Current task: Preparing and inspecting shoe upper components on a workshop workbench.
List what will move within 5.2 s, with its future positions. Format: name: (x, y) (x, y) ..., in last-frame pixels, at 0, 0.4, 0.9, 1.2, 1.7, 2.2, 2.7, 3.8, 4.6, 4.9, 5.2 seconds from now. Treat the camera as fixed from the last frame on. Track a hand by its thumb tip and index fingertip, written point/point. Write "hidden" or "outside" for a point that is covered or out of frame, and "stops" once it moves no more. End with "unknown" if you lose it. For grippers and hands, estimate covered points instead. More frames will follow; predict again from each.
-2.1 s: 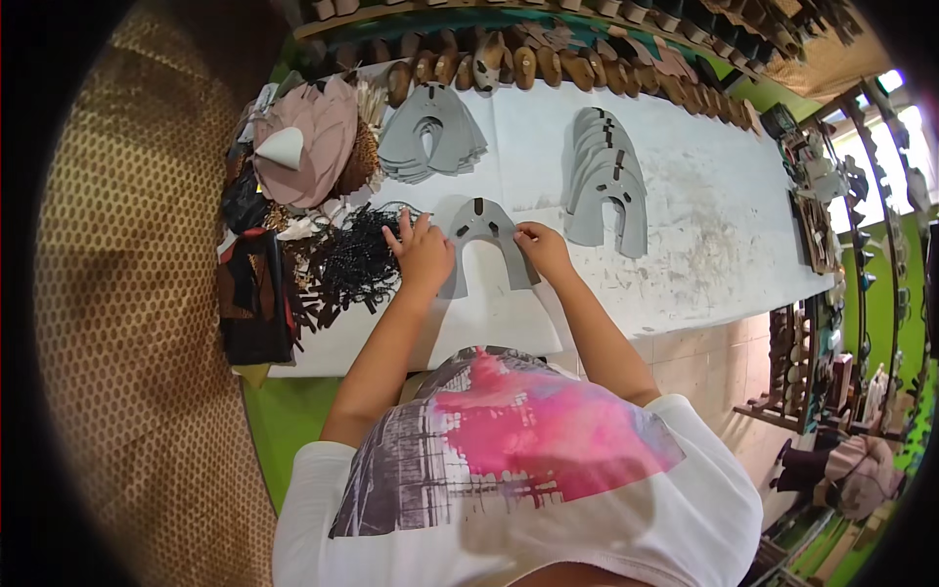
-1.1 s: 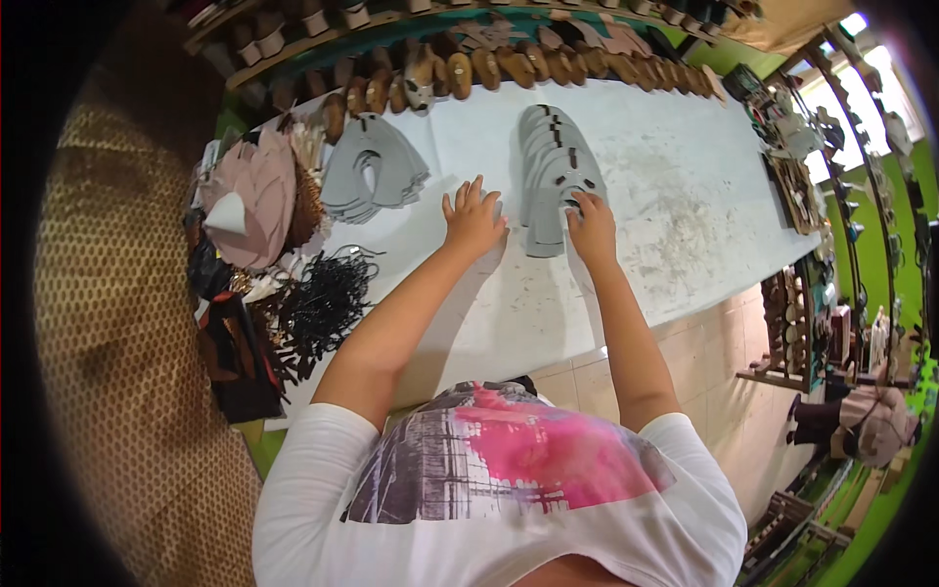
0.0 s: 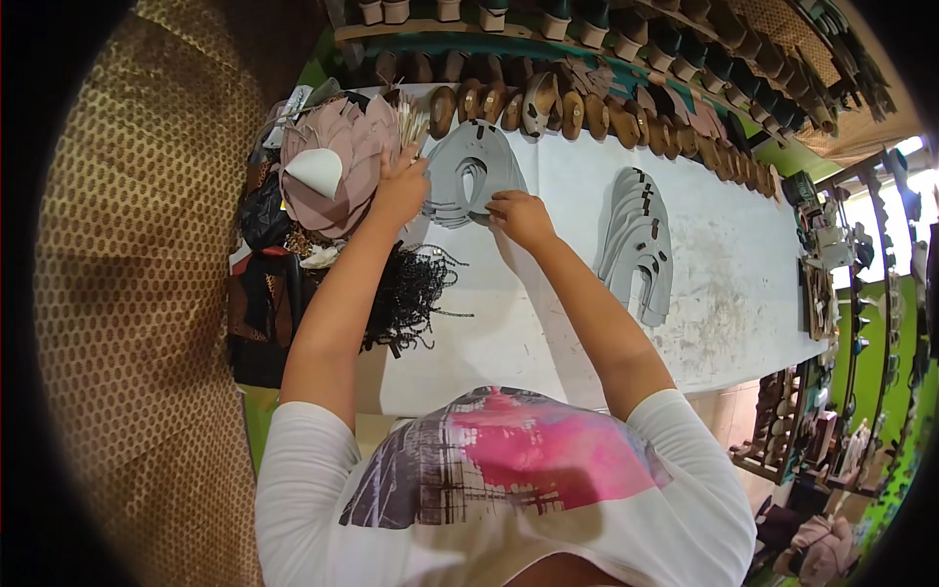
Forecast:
gray U-shaped shoe upper: (477, 147) (477, 150) (499, 240) (509, 298) stops
left hand: (418, 194)/(420, 190) (428, 194)/(428, 194) (452, 270)/(450, 268) (466, 350)/(463, 342) (499, 319)/(488, 284) (501, 316)/(495, 281) (496, 296)/(496, 264) unknown
right hand: (496, 216)/(490, 209) (509, 205)/(507, 199) (542, 277)/(544, 271) (547, 341)/(548, 330) (496, 298)/(505, 273) (504, 305)/(512, 274) (503, 299)/(511, 268) (518, 361)/(533, 325) (415, 340)/(412, 331) (361, 325)/(359, 318) (348, 316)/(349, 311)

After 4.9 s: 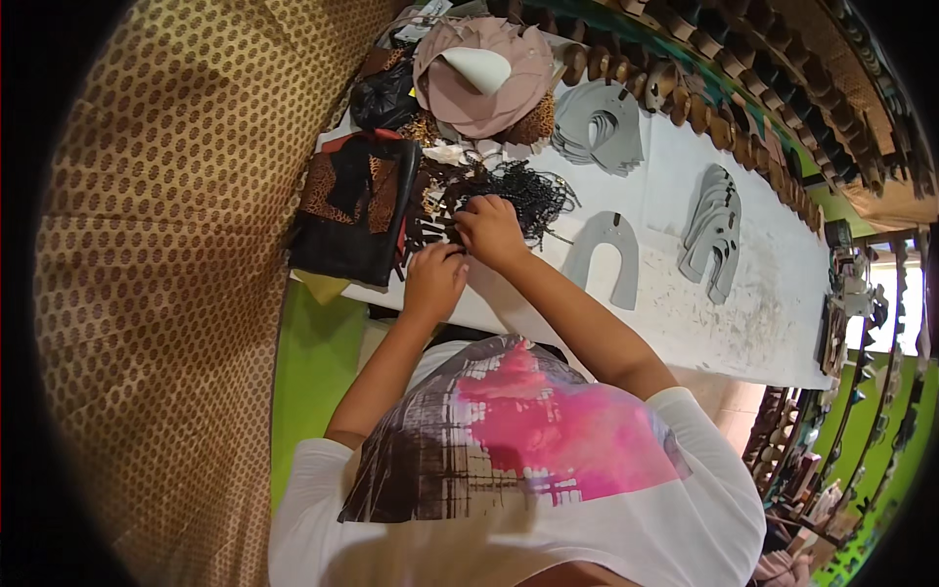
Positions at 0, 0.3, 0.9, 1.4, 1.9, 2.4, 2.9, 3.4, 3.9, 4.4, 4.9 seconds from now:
gray U-shaped shoe upper: (612, 232) (612, 232) (612, 232) (612, 232) (603, 232) (610, 234) (611, 234) (615, 239) (623, 249) (620, 245) (618, 242)
small dark brown strip: hidden (442, 220) (519, 219) (592, 254) (607, 243) (607, 243) (611, 243) (611, 246) (609, 267) stops
left hand: (462, 270)/(460, 260) (451, 272)/(451, 262) (514, 219)/(513, 218) (588, 253)/(585, 248) (587, 237)/(588, 207) (592, 242)/(586, 222) (595, 242)/(581, 223) (600, 246)/(584, 228) (608, 269)/(602, 255) (603, 240)/(598, 238) (598, 240)/(595, 239)
right hand: (460, 231)/(459, 224) (445, 220)/(447, 216) (519, 231)/(526, 216) (595, 261)/(597, 261) (611, 248)/(612, 252) (613, 252)/(611, 246) (610, 261)/(611, 249) (606, 265)/(611, 248) (605, 276)/(612, 269) stops

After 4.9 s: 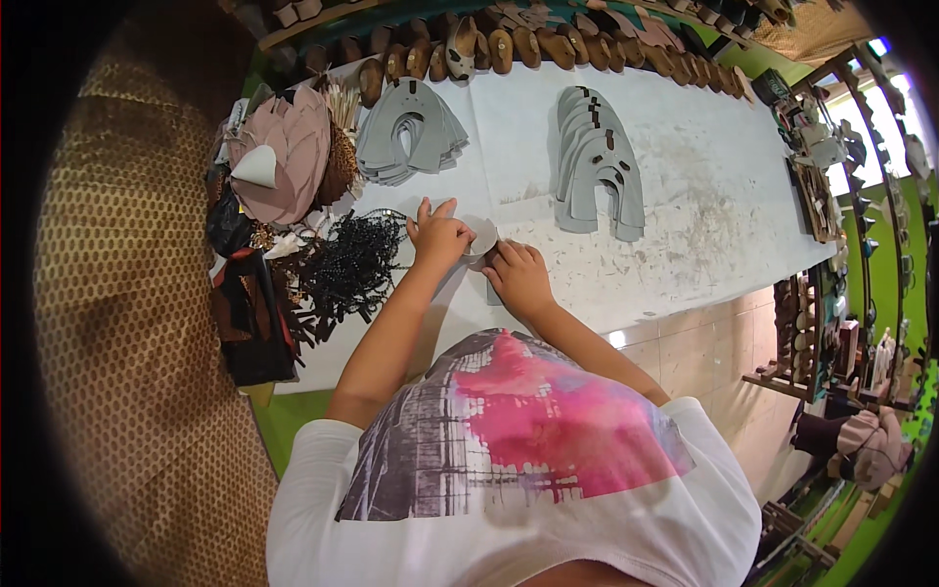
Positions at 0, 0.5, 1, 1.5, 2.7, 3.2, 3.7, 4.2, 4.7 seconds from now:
gray U-shaped shoe upper: (481, 235) (477, 233) (465, 227) (463, 228) (464, 227) (462, 232) (478, 236) stops
small dark brown strip: (489, 255) (486, 249) (479, 238) (480, 239) (478, 236) (478, 240) hidden hidden hidden
left hand: (471, 238)/(467, 239) (464, 233)/(461, 234) (464, 233)/(443, 229) (456, 232)/(437, 229) (453, 244)/(474, 228) (447, 231)/(439, 222) (474, 227)/(474, 229) (463, 235)/(464, 231) (461, 232)/(460, 230)

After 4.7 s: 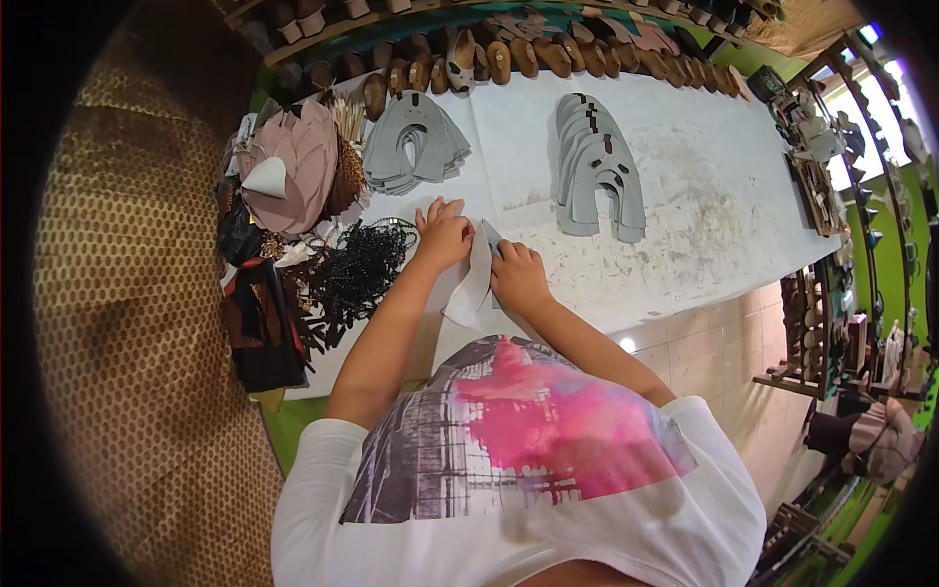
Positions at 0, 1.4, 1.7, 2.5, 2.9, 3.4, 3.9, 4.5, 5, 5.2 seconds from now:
left hand: (468, 240)/(466, 238) (469, 236)/(465, 237) (483, 233)/(467, 237) (452, 225)/(447, 225) (451, 252)/(438, 225) (474, 277)/(454, 238) (442, 300)/(431, 280) (314, 309)/(313, 303) (341, 298)/(341, 290) (362, 288)/(360, 280)
right hand: (495, 272)/(491, 253) (496, 274)/(495, 251) (497, 273)/(495, 250) (491, 272)/(487, 244) (491, 272)/(493, 241) (496, 271)/(491, 243) (462, 285)/(456, 257) (347, 316)/(347, 314) (350, 289)/(353, 290) (365, 280)/(366, 281)

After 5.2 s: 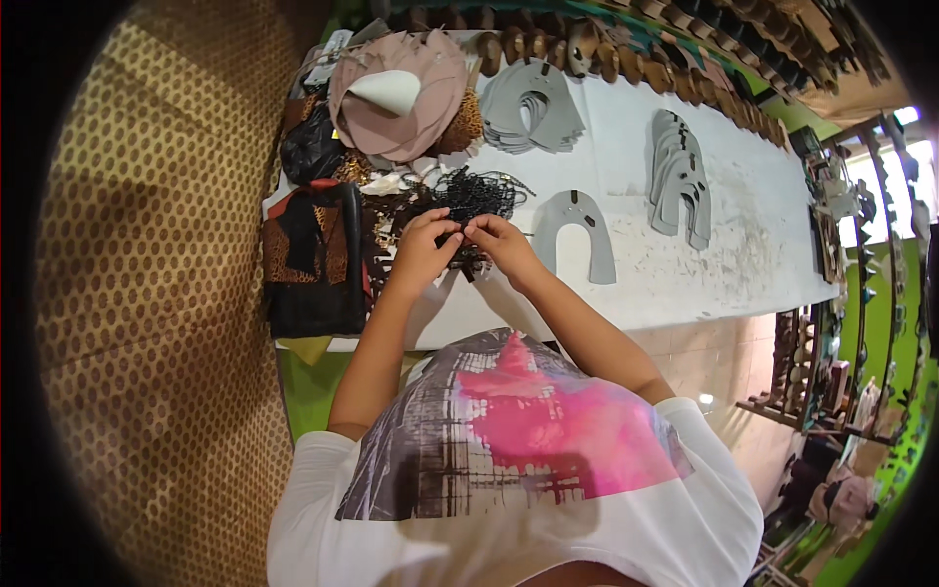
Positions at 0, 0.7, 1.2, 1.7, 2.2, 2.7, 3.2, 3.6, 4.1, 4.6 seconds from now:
gray U-shaped shoe upper: (574, 211) (574, 211) (570, 212) (565, 210) (560, 210) stops
small dark brown strip: (590, 222) (590, 222) (586, 222) hidden hidden hidden (572, 236) stops
small dark brown strip: (462, 230) (528, 228) (553, 220) stops
left hand: (458, 238)/(454, 229) (520, 234)/(516, 228) (545, 225)/(539, 221) (545, 223)/(542, 216) (549, 229)/(554, 221) (549, 235)/(553, 218) (552, 252)/(551, 220) (553, 250)/(551, 219) unknown
right hand: (468, 229)/(466, 230) (532, 232)/(527, 233) (589, 226)/(580, 222) (571, 209)/(574, 192) (554, 222)/(559, 215) (554, 214)/(561, 216) (556, 215)/(555, 214) (559, 213)/(560, 213) (558, 215)/(556, 213) (567, 210)/(560, 208)

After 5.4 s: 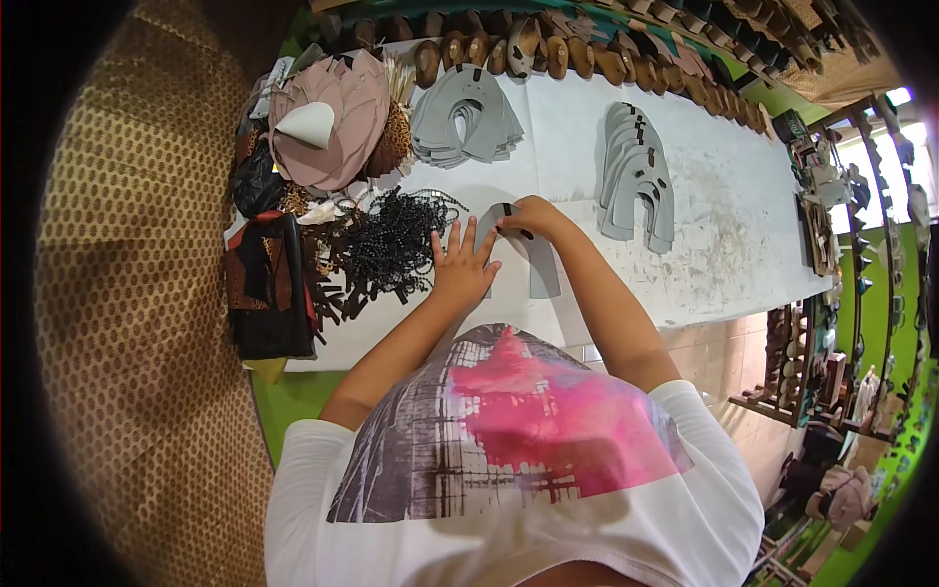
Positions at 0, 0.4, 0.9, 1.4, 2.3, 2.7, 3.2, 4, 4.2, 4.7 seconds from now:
gray U-shaped shoe upper: (508, 220) (509, 223) (509, 223) (507, 223) (506, 221) (506, 223) (544, 227) (636, 179) (641, 177) (645, 176)
small dark brown strip: (527, 235) (527, 230) (525, 231) (523, 231) (522, 230) (522, 232) (560, 239) (649, 184) stops
small dark brown strip: (497, 229) (494, 230) (494, 230) (491, 231) (491, 231) (491, 231) (533, 235) (632, 177) stops
right hand: (495, 229)/(516, 228) (524, 219)/(530, 206) (534, 246)/(530, 233) (533, 244)/(528, 232) (518, 254)/(522, 231) (535, 243)/(541, 224) (573, 241)/(568, 236) (650, 198)/(656, 183) (624, 208)/(629, 190) (514, 179)/(510, 159)

